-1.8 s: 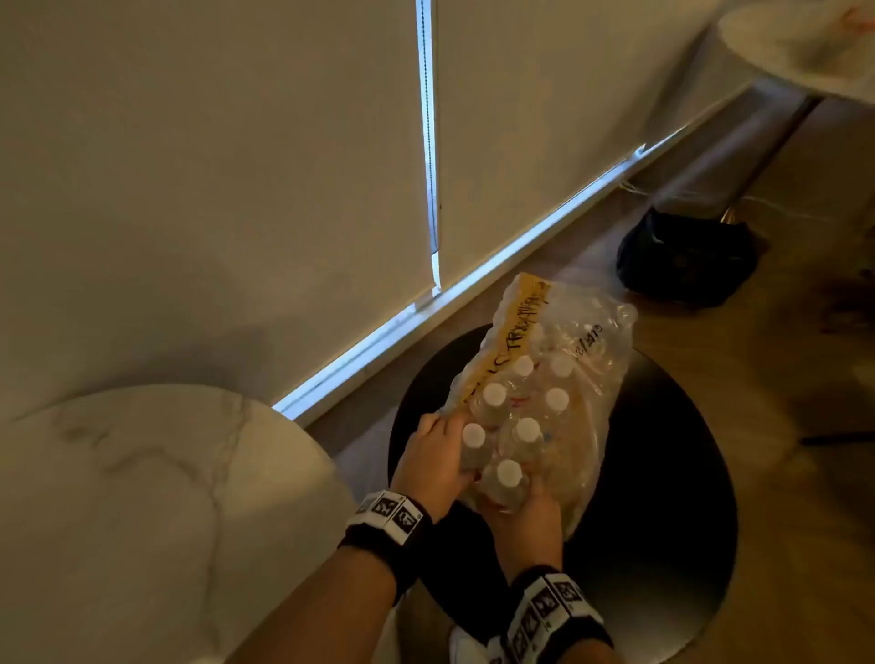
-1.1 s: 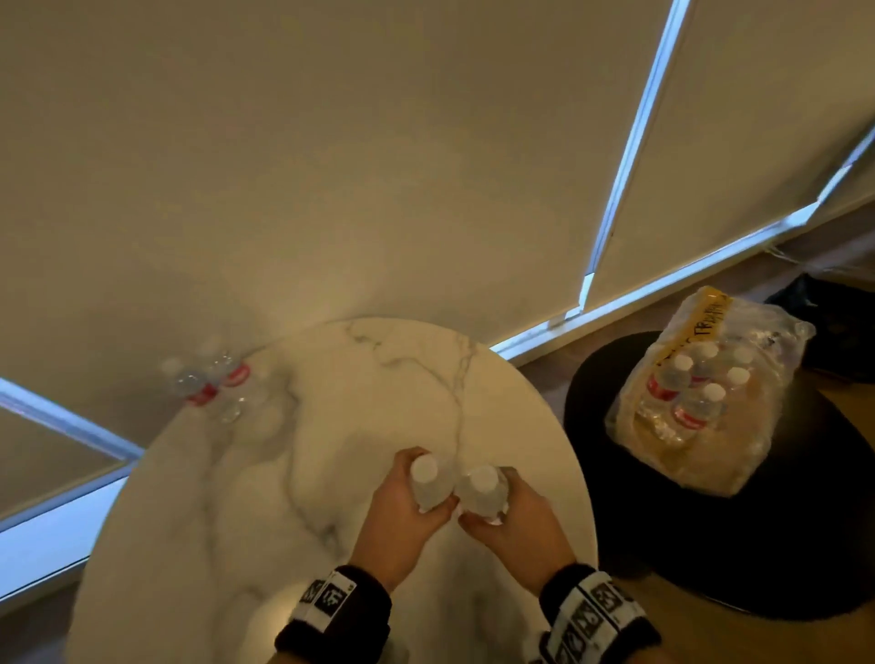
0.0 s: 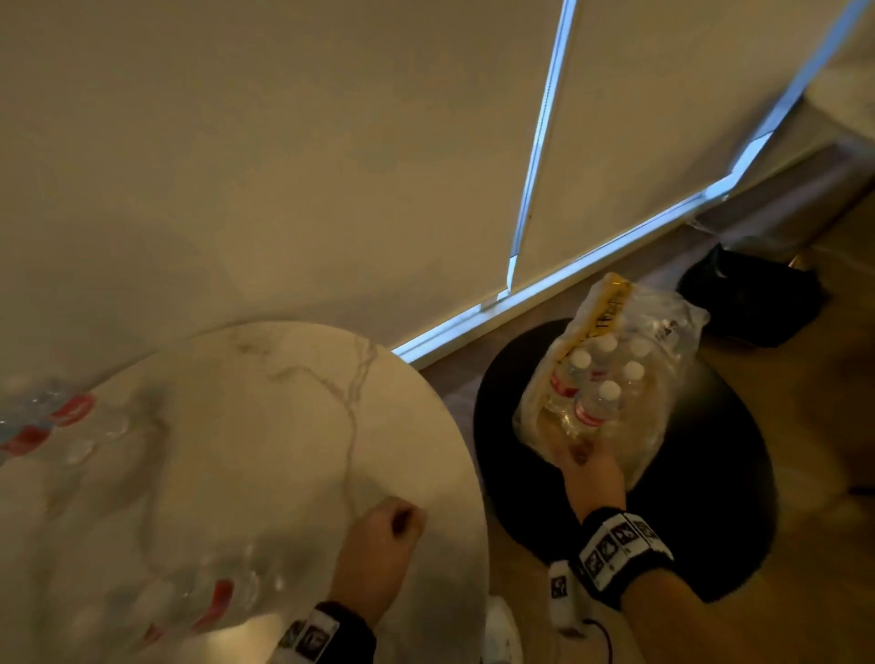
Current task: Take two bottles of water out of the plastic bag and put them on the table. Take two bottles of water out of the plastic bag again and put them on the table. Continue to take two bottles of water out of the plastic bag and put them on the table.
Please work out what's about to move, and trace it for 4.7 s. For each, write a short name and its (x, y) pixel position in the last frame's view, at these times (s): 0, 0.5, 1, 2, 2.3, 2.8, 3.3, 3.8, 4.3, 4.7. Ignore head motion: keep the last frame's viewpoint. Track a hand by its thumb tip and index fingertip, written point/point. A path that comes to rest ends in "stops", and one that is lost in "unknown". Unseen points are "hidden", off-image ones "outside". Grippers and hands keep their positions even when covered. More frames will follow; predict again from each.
small water bottle: (567, 378) (572, 374) (563, 402) outside stops
small water bottle: (595, 408) (600, 404) (606, 429) (227, 659) (218, 654) stops
small water bottle: (600, 357) (600, 357) (600, 357) (600, 357) (600, 357) (600, 357) (599, 370) (493, 510) outside outside
small water bottle: (628, 382) (628, 382) (628, 382) (628, 382) (628, 382) (624, 385) (636, 383) (546, 504) outside outside
left hand: (426, 520)/(424, 526) (587, 392)/(568, 368) (579, 431)/(563, 384) outside outside (598, 397)/(589, 381) (621, 379)/(605, 346) (527, 535)/(500, 487) outside outside
right hand: (561, 444)/(568, 445) (579, 412)/(600, 412) (577, 436)/(595, 414) outside/(250, 638) (437, 566)/(451, 556) (598, 384)/(629, 375) (618, 383)/(640, 362) (521, 537)/(533, 488) outside outside

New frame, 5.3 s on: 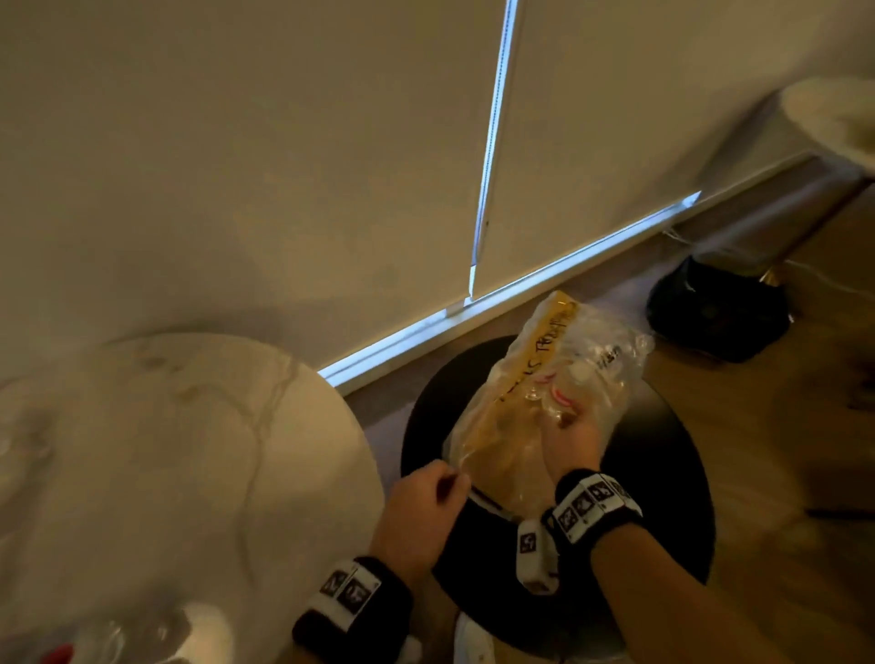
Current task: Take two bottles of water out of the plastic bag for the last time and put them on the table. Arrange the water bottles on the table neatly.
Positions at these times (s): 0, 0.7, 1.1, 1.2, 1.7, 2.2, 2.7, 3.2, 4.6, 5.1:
small water bottle: (39, 657) (39, 657) (39, 657) (39, 657) (39, 657) (39, 657) (39, 657) (74, 490) (27, 380) (27, 380)
small water bottle: (569, 393) (562, 438) (567, 481) (534, 507) (220, 655) (197, 662) stops
small water bottle: (540, 382) (548, 376) (497, 460) (446, 498) outside outside stops
left hand: (469, 479)/(465, 496) (576, 379)/(558, 372) (523, 491)/(504, 454) (473, 532)/(456, 478) outside outside outside outside outside outside
right hand: (543, 407)/(556, 403) (550, 437)/(567, 408) (543, 504)/(558, 464) (507, 538)/(522, 491) outside/(177, 661) outside/(143, 608) outside outside/(12, 473) outside outside

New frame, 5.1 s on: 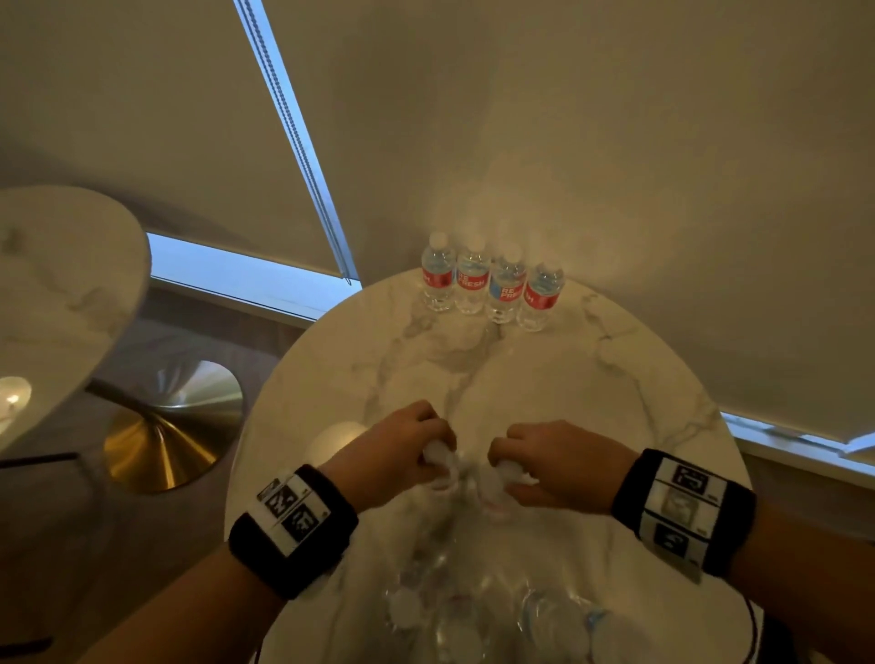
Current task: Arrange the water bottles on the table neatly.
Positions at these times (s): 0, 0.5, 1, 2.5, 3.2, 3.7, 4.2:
small water bottle: (439, 468) (440, 306) (439, 301) (433, 291) stops
small water bottle: (500, 485) (477, 314) (468, 303) (479, 308) stops
small water bottle: (409, 597) hidden hidden (458, 488) (512, 309) (507, 312) (528, 327)
small water bottle: (462, 628) hidden hidden (538, 509) (546, 313) (539, 317) (546, 325)
left hand: (447, 478)/(453, 450) (448, 290)/(449, 276) (449, 292)/(444, 253) (468, 495)/(477, 467) (526, 294)/(522, 288) (517, 304)/(517, 278) (594, 558)/(592, 543)
right hand: (503, 491)/(493, 464) (477, 299)/(476, 281) (477, 302)/(483, 261) (554, 510)/(551, 483) (556, 298)/(554, 288) (539, 317)/(553, 284) (657, 611)/(638, 563)

